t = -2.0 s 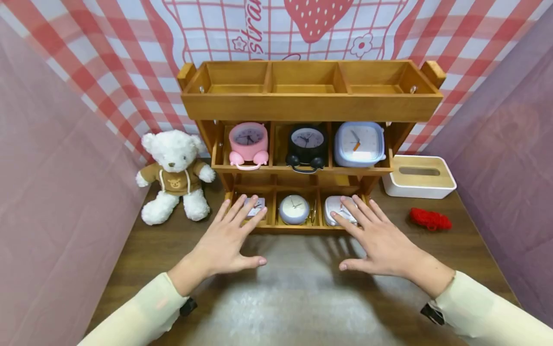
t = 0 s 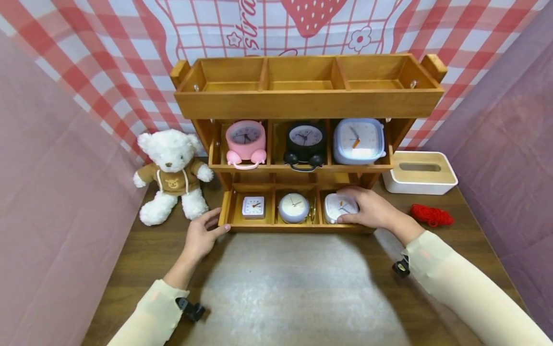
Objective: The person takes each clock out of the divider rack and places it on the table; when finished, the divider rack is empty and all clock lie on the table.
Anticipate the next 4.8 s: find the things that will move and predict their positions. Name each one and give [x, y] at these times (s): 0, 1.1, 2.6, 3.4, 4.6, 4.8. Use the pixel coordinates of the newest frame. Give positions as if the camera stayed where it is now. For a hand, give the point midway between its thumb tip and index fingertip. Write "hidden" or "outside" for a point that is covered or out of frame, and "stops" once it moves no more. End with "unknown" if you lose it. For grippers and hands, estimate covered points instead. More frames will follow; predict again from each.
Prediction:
white rounded-square clock: [341, 208] [345, 201] [251, 259] [240, 257] stops
right hand: [337, 207] [341, 202] [246, 260] [234, 260] [292, 209] [295, 205]

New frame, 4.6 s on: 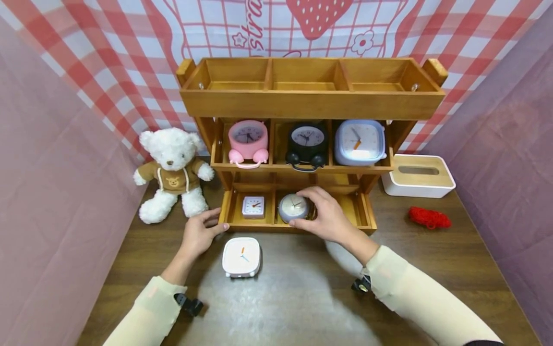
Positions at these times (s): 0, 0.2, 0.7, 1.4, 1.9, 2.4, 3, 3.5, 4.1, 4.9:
round gray clock with gold handle: [294, 208] [294, 207] [295, 207] [293, 207] [293, 208] [292, 208] [292, 205] [293, 217] [293, 219] [293, 234]
right hand: [293, 209] [296, 205] [293, 205] [290, 207] [290, 208] [289, 207] [288, 205] [289, 217] [290, 220] [291, 236]

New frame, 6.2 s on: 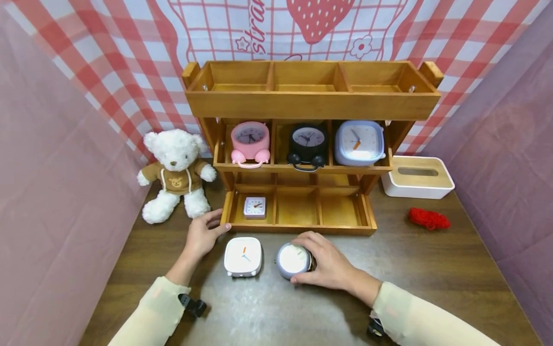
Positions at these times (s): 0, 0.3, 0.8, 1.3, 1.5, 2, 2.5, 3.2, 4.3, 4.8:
small square lavender clock: [255, 207] [255, 207] [255, 207] [255, 207] [255, 207] [254, 207] [253, 207] [259, 211] [350, 250] [349, 262]
right hand: [291, 261] [290, 246] [271, 211] [257, 205] [254, 205] [250, 205] [252, 210] [257, 212] [347, 251] [348, 263]

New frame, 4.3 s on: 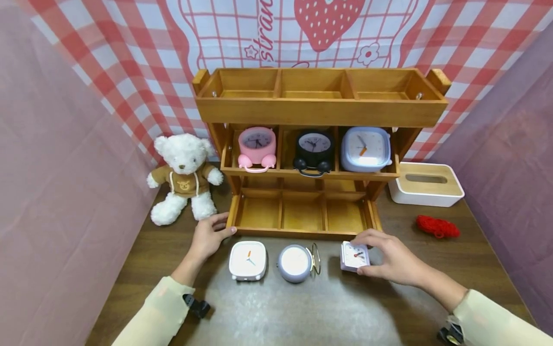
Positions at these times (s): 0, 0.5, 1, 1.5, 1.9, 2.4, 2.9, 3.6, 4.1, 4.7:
small square lavender clock: [355, 256] [355, 268] stops
large light blue square clock: [365, 149] [365, 149] [365, 149] [365, 149] [365, 149] [365, 149] [365, 149] [364, 148] [367, 147] [365, 170]
right hand: [353, 257] [354, 269] [353, 270] [360, 248] [380, 210] [381, 177] [374, 164] [364, 154] [369, 148] [369, 176]

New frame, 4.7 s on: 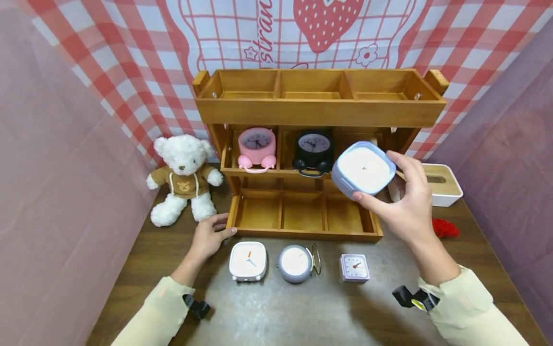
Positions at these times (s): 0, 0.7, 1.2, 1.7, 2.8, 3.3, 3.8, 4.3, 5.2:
large light blue square clock: [364, 170] [281, 269] [254, 314] [245, 314] stops
right hand: [369, 176] [289, 269] [261, 312] [251, 312] [255, 305] [287, 247] [316, 187] [313, 168] [310, 166]

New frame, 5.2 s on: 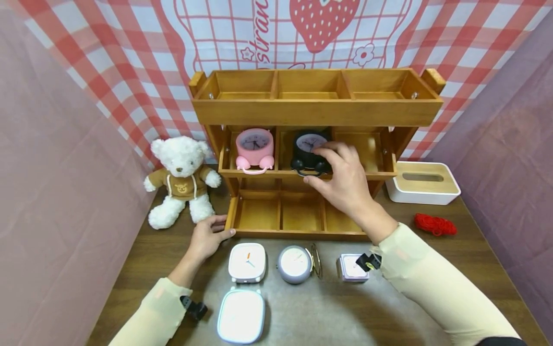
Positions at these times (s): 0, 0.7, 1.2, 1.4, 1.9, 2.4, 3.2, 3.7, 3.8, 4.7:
black twin-bell alarm clock: [311, 151] [309, 159] [308, 162] [306, 162] [305, 165] [304, 167] [324, 236] [314, 301] [311, 311] [300, 316]
right hand: [309, 167] [313, 174] [311, 178] [309, 175] [309, 169] [307, 171] [327, 238] [316, 298] [312, 309] [303, 314]

